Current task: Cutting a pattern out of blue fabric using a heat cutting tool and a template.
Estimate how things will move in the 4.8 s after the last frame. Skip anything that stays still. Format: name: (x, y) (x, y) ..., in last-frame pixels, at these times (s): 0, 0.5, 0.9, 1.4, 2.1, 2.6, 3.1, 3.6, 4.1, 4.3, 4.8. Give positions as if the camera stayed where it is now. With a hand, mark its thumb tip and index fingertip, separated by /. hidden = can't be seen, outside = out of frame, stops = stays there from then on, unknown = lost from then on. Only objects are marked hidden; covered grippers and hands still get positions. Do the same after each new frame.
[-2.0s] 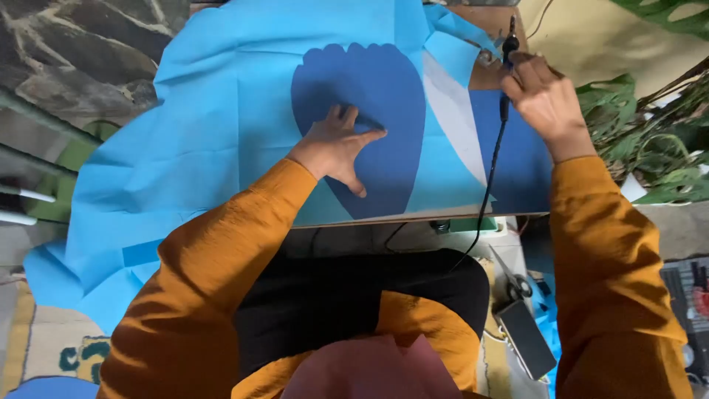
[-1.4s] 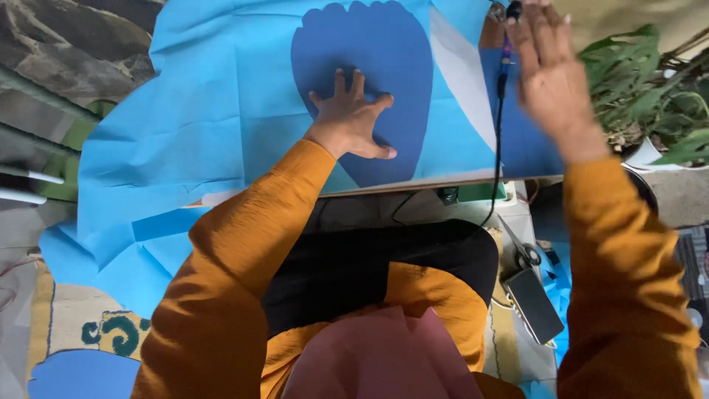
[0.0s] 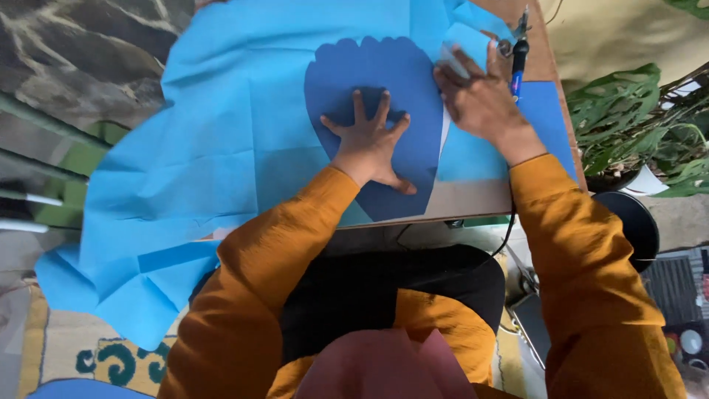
left hand: (413, 197)/(409, 116) (413, 200)/(409, 118) (414, 199)/(409, 117) (413, 201)/(408, 117) (412, 201)/(406, 118) (413, 201)/(406, 120) (412, 202)/(407, 120) (406, 177)/(404, 124) (404, 181)/(392, 107) stops
right hand: (444, 92)/(438, 70) (441, 92)/(447, 72) (446, 75)/(450, 62) (441, 72)/(442, 65) (439, 62)/(444, 65) (439, 72)/(443, 70) (443, 61)/(442, 60) (435, 46)/(454, 54) (404, 30)/outside (393, 39)/(394, 22) (384, 26)/(389, 18)

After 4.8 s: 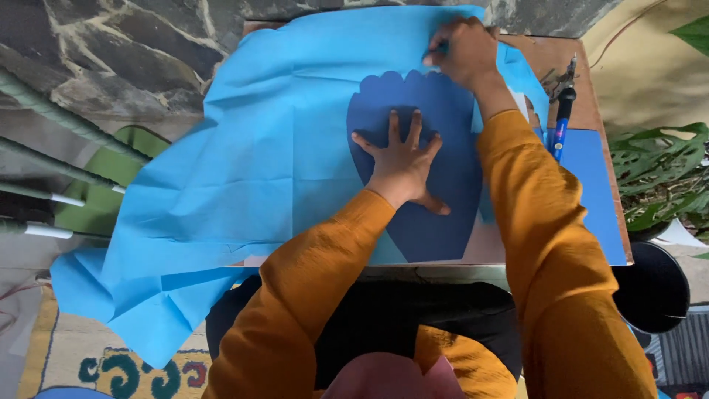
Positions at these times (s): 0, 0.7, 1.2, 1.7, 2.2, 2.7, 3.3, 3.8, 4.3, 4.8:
blue and black heat cutting tool: (564, 111) (564, 111) (564, 111) (564, 111) (564, 111) (564, 111) (569, 115) (461, 63) (435, 63) (423, 62)
right hand: (428, 58)/(435, 51) (381, 68)/(397, 50) (384, 69)/(393, 48) (392, 64)/(395, 48) (381, 67)/(392, 48) (422, 48)/(422, 35) (570, 142)/(556, 134) (462, 65)/(464, 63) (429, 63)/(440, 54) (417, 61)/(427, 50)

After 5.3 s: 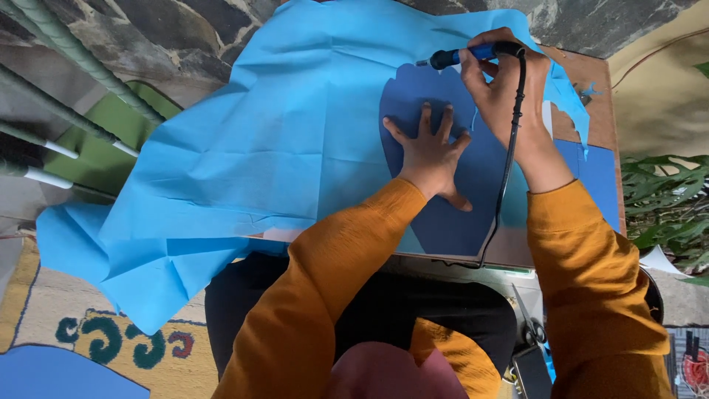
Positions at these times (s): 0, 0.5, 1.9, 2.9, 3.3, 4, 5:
blue and black heat cutting tool: (465, 55) (449, 55) (432, 79) (585, 124) stops
large light blue fabric sheet: (282, 151) (282, 151) (282, 151) (282, 151) (282, 151) (277, 132) (277, 138)
right hand: (462, 55)/(471, 42) (446, 57)/(453, 44) (431, 73)/(447, 93) (597, 144)/(582, 140) (594, 126)/(580, 100) (391, 58)/(372, 46) (494, 66)/(488, 44)

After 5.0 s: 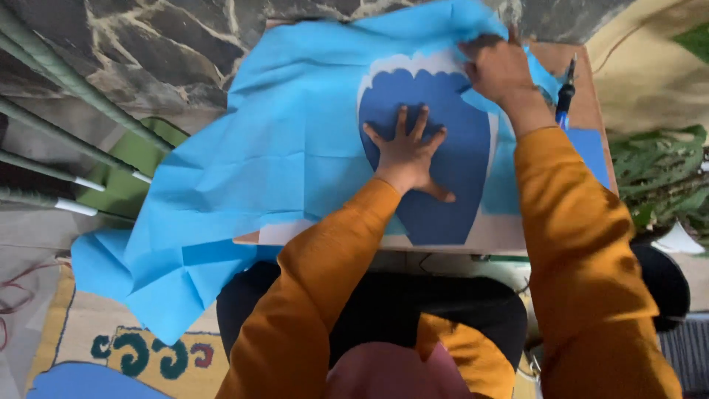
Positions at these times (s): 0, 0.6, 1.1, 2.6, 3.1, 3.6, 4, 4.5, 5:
dark blue scalloped petal template: (428, 151) (428, 151) (435, 157) (404, 231) (499, 129) (430, 142) (378, 151) (368, 162) (368, 162)
large light blue fabric sheet: (271, 153) (269, 166) (243, 193) (114, 396) stops
light blue fabric petal cutout: hidden hidden hidden (400, 309) (363, 339) (273, 386) outside outside outside
left hand: (452, 204)/(445, 129) (441, 185)/(433, 131) (379, 191)/(375, 170) (351, 253)/(314, 218) (312, 329)/(318, 313) outside/(241, 369) (282, 398)/(282, 365) outside/(411, 354) outside
right hand: (467, 63)/(459, 44) (428, 254)/(426, 217) (431, 254)/(430, 222) (405, 304)/(404, 304) (652, 60)/(696, 118) (515, 128)/(494, 118) (377, 250)/(381, 225) outside/(431, 395) outside

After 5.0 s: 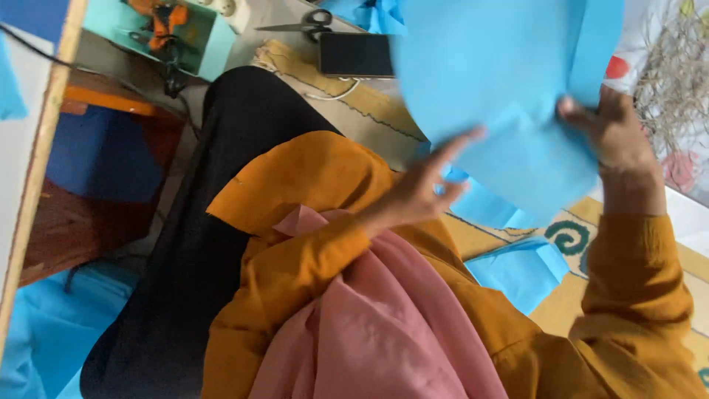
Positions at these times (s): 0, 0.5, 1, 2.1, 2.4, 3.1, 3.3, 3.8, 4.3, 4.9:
large light blue fabric sheet: (53, 332) (53, 332) (53, 332) (53, 332) (53, 332) (53, 332) (53, 332) (53, 332) outside outside
light blue fabric petal cutout: (510, 89) (519, 181) (522, 172) (496, 163) (451, 165) stops
left hand: (463, 187)/(475, 134) (430, 216)/(441, 189) (401, 209)/(410, 180) (387, 194)/(397, 167) (383, 194)/(393, 165) (168, 274)/(155, 242) outside outside outside (33, 136)/(7, 126)
right hand: (552, 107)/(557, 100) (555, 196)/(565, 192) (487, 178)/(495, 157) (503, 157)/(500, 144) (489, 132)/(471, 110) (473, 122)/(443, 91) (311, 125)/(277, 103) (24, 225)/outside outside outside

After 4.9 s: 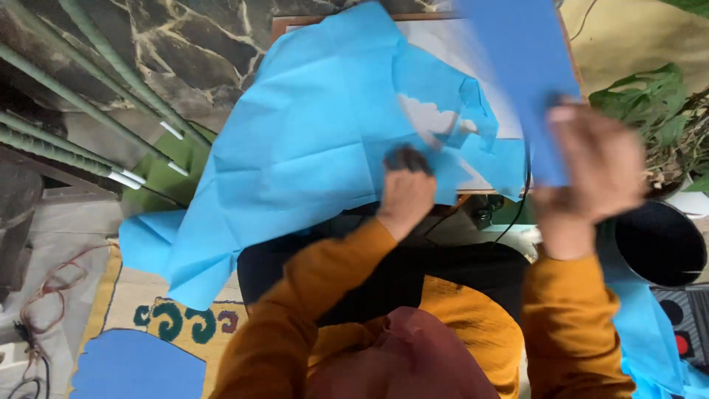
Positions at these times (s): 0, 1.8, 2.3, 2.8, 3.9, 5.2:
dark blue scalloped petal template: (521, 78) (397, 123) (420, 150) (402, 173) (381, 193) (346, 117)
large light blue fabric sheet: (305, 144) (284, 140) (286, 139) (319, 123) (302, 126) (256, 155)
black-handled scissors: (561, 281) (561, 281) (561, 281) (561, 281) (574, 273) (456, 196)
left hand: (423, 183)/(423, 170) (372, 157)/(382, 124) (388, 172)/(402, 139) (363, 193)/(378, 151) (376, 146)/(347, 98) (440, 94)/(437, 45)
right hand: (554, 145)/(557, 112) (703, 77)/(707, 51) (636, 140)/(653, 112) unknown

